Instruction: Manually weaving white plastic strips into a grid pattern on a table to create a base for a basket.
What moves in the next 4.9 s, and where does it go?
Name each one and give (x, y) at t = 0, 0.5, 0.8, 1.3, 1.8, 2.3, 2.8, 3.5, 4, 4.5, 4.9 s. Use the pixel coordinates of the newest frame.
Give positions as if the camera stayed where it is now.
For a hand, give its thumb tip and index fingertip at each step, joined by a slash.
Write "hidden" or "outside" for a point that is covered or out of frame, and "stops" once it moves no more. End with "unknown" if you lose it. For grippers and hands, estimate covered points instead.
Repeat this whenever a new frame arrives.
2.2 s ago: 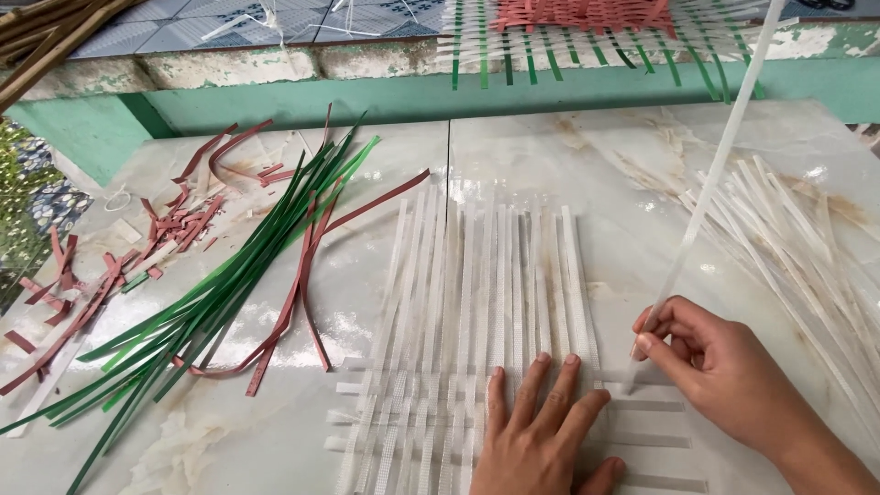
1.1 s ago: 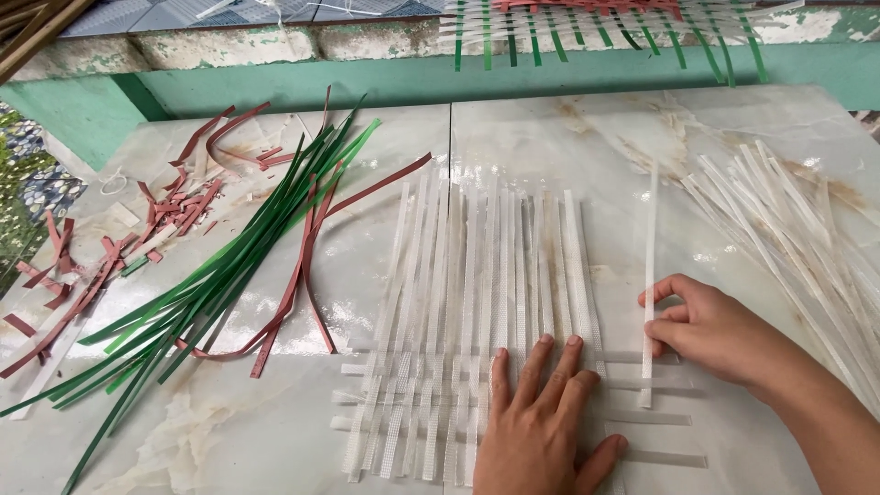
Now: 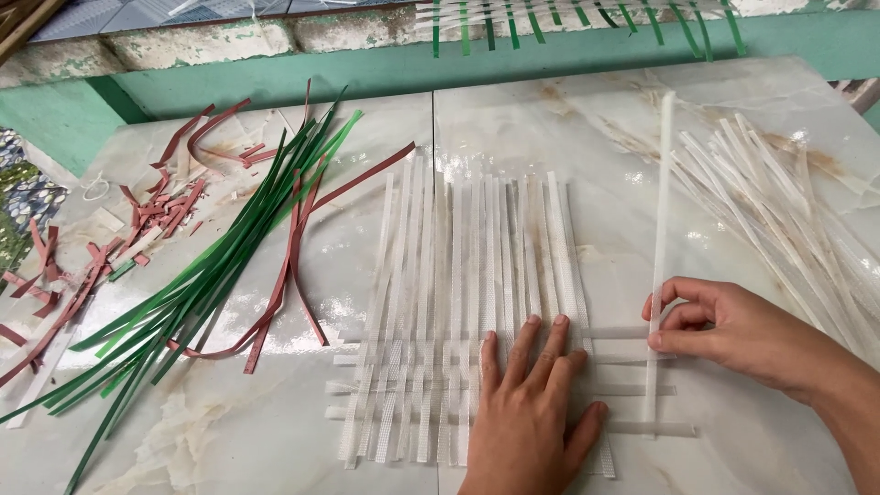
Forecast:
white plastic strip: (660, 256) (643, 280) (632, 315) (587, 318) (588, 307) stops
stained white plastic strip: hidden hidden hidden hidden hidden (810, 240) (776, 179) (702, 155) (646, 218) (670, 236) (677, 248)
left hand: (602, 406)/(580, 361) (602, 405)/(582, 362) (590, 398)/(581, 363) (593, 398)/(583, 367) (603, 402)/(597, 350) (601, 403)/(602, 355) (613, 408)/(605, 353) (618, 405)/(598, 346) (615, 405)/(605, 358) stops
right hand: (648, 335)/(648, 334) (617, 347)/(627, 356) (631, 387)/(631, 315) (609, 436)/(593, 320) (695, 329)/(699, 282) (845, 291)/(847, 302) (757, 232)/(755, 223) (649, 240)/(653, 238) (645, 266)/(639, 258) (640, 291)/(642, 291) (650, 300)/(656, 301)

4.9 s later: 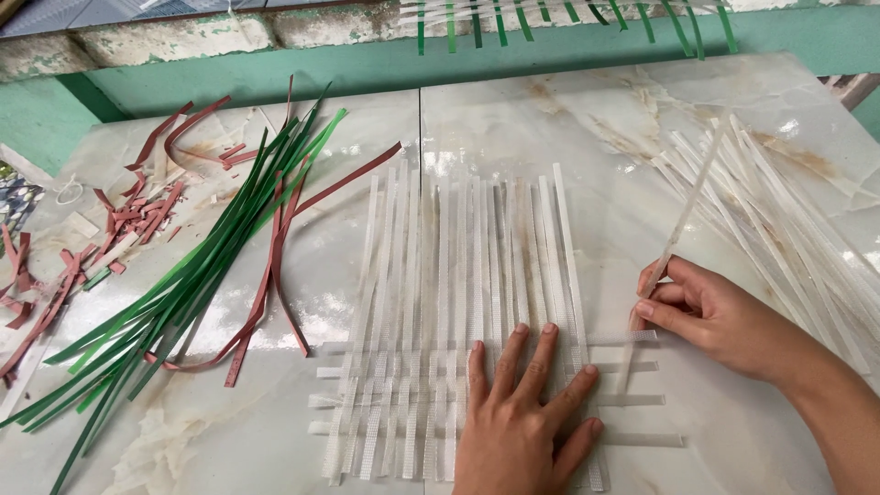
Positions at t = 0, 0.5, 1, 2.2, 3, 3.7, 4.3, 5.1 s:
stained white plastic strip: (667, 254) (636, 285) (622, 290) (604, 299) (605, 299) (606, 313) (603, 306) (604, 339)
right hand: (640, 307)/(645, 308) (634, 313)/(628, 303) (663, 307)/(650, 313) (657, 420)/(666, 435) (662, 419)/(668, 434) (657, 416)/(661, 444) (641, 430)/(668, 432) (635, 472)/(660, 371)

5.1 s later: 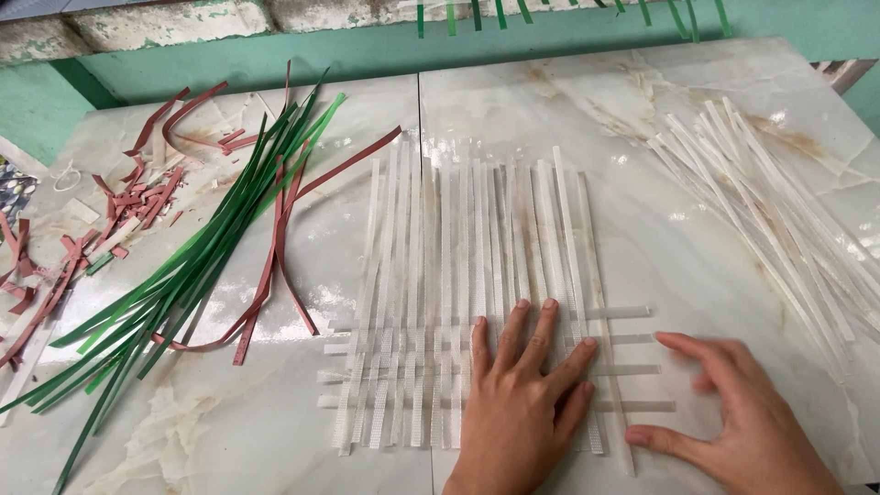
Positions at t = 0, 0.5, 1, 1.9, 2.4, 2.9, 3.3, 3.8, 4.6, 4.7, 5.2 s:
stained white plastic strip: (602, 313) (584, 309) (584, 308) (581, 293) stops
white plastic strip: hidden hidden hidden hidden hidden hidden hidden hidden (785, 221) (787, 221) (820, 215)
left hand: (588, 382)/(592, 347) (589, 383)/(595, 344) (594, 387)/(586, 336) (593, 376)/(585, 325) stops
right hand: (632, 438)/(656, 343) (615, 431)/(595, 355) (610, 418)/(587, 340) (599, 400)/(583, 329) (745, 353)/(739, 327) (794, 316)/(805, 324) (814, 291)/(823, 302) (824, 282)/(830, 295) (809, 278)/(813, 288) (812, 278)/(814, 290) (855, 263)/(853, 271)

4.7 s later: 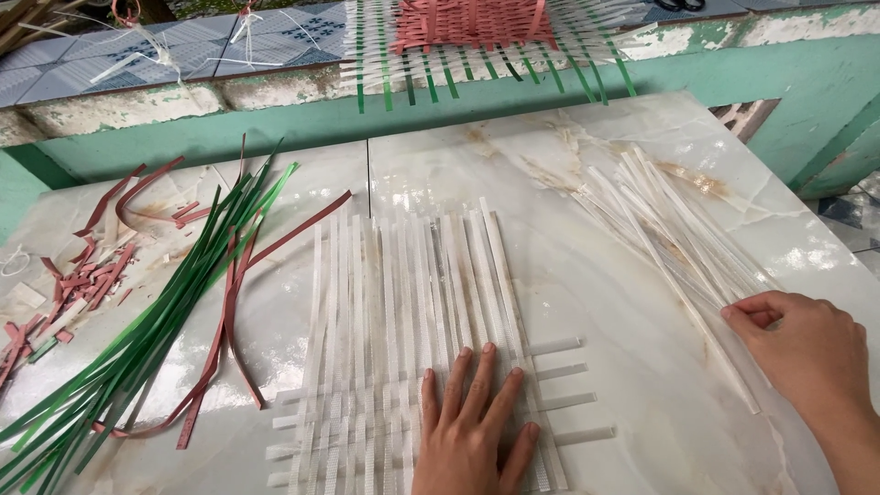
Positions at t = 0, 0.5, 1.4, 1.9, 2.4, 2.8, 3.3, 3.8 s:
white plastic strip: (703, 258) (725, 253) (650, 210) (586, 190) (600, 192) (544, 255) (543, 251) (579, 248)
right hand: (730, 310)/(736, 320) (760, 296)/(760, 302) (588, 266)/(585, 275) (567, 279)/(560, 283) (564, 292)/(558, 299) (559, 302)/(555, 297) (561, 307)/(563, 319) (564, 317)/(568, 323)

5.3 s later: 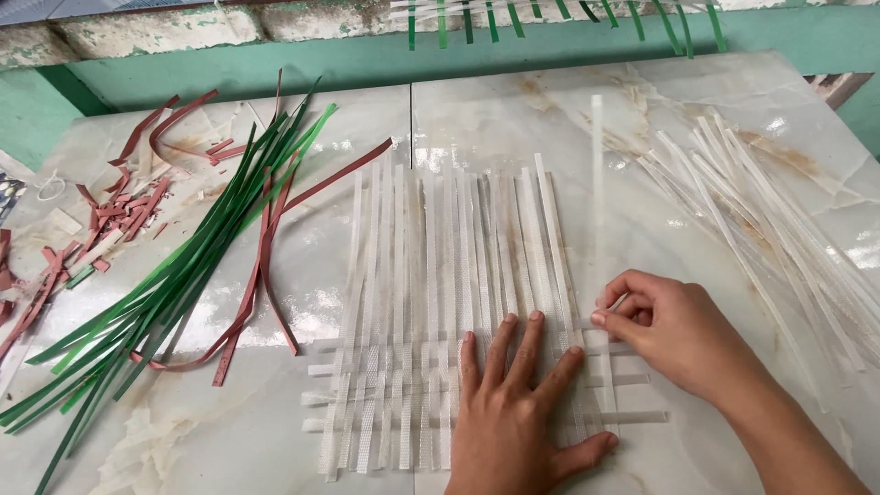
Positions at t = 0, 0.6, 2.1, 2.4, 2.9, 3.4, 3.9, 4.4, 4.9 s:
white plastic strip: (601, 268) (582, 312) stops
white plastic strip: hidden hidden hidden hidden (848, 269) (725, 289) (595, 310) (590, 314) (589, 315)
left hand: (615, 440)/(579, 352) (616, 441)/(580, 352) (611, 424)/(584, 353) stops
right hand: (594, 319)/(603, 324) (603, 392)/(581, 317) (807, 312)/(806, 290) (876, 309)/(879, 314) outside unknown

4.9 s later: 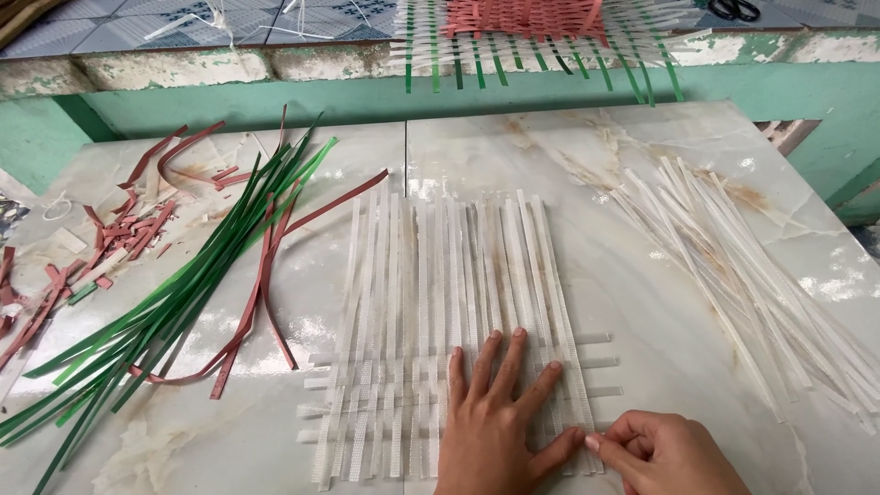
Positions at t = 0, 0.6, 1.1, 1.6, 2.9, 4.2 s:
white plastic strip: (567, 330) (665, 322) (717, 218) (591, 232) (628, 242) (568, 301)
right hand: (587, 441)/(610, 470) (663, 422)/(677, 431) (629, 293)/(623, 301) (586, 303)/(590, 289) (608, 309)/(611, 333) (571, 318)/(584, 325)

